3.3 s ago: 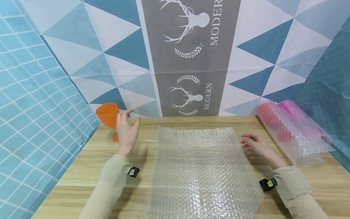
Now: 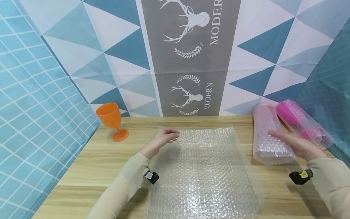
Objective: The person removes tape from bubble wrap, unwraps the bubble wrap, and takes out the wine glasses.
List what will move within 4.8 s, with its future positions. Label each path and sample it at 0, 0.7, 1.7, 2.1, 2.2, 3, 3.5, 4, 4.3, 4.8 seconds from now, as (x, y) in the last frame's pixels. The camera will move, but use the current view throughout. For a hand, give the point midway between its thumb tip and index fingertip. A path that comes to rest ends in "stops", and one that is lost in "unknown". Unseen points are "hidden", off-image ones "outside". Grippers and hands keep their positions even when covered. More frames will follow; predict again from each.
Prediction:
red plastic wine glass: hidden (250, 120) (221, 143) (218, 147) stops
clear bubble wrap sheet: hidden (256, 134) (227, 164) (222, 169) (222, 169) (221, 170) (222, 171) (221, 170) (221, 170) (219, 170)
left hand: (175, 135) (176, 133) (185, 135) (193, 135) (195, 135) (208, 126) stops

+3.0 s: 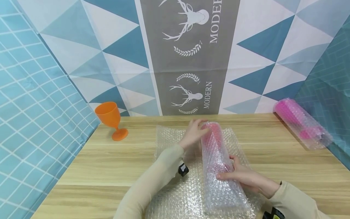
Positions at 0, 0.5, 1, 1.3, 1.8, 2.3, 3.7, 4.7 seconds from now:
right hand: (221, 166) (222, 163) (220, 133) (215, 132) (213, 133) stops

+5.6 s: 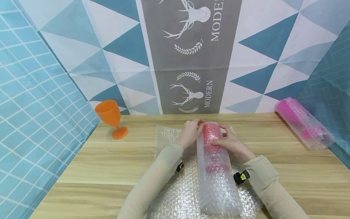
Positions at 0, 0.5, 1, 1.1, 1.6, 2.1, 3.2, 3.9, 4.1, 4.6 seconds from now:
clear bubble wrap sheet: (217, 170) (213, 170) (211, 170) (211, 170) (209, 171) stops
left hand: (202, 124) (200, 126) (196, 130) (195, 130) (187, 132) (186, 132) (184, 128) (179, 130) (177, 132) (175, 138)
right hand: (214, 134) (214, 134) (213, 134) (212, 133) (207, 135) (208, 136) (208, 136) (217, 132) (220, 130) (225, 129)

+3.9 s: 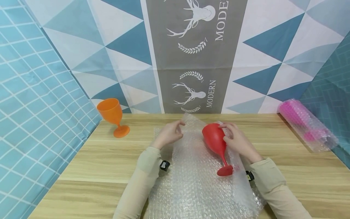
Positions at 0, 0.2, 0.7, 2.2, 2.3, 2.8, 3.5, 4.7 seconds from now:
red plastic wine glass: (218, 147) (219, 147) (222, 146) (226, 146) (226, 146) (225, 148) (216, 148) (216, 148)
left hand: (181, 130) (179, 132) (177, 137) (173, 143) (173, 143) (173, 144) (174, 140) (172, 122)
right hand: (220, 132) (222, 130) (227, 129) (231, 132) (231, 132) (237, 132) (239, 137) (237, 136)

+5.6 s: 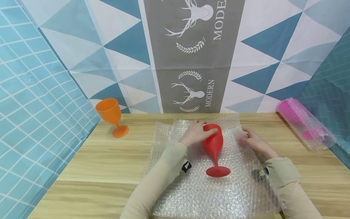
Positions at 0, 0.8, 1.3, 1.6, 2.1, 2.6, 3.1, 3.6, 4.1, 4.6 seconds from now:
red plastic wine glass: (214, 147) (214, 147) (213, 145) (208, 140) (195, 130) (178, 120) (159, 115) (142, 117) (123, 118) (108, 121)
left hand: (210, 127) (213, 129) (212, 126) (206, 121) (192, 112) (172, 108) (152, 105) (137, 107) (115, 106) (99, 109)

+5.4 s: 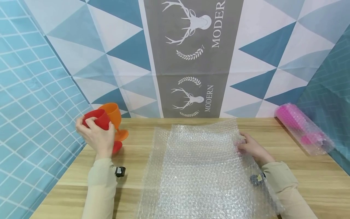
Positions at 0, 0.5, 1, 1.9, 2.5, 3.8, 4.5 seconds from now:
left hand: (95, 120) (93, 126) (95, 127) (91, 123) (94, 119) (166, 103) (182, 108)
right hand: (237, 140) (236, 140) (236, 140) (236, 140) (242, 139) (295, 127) (314, 128)

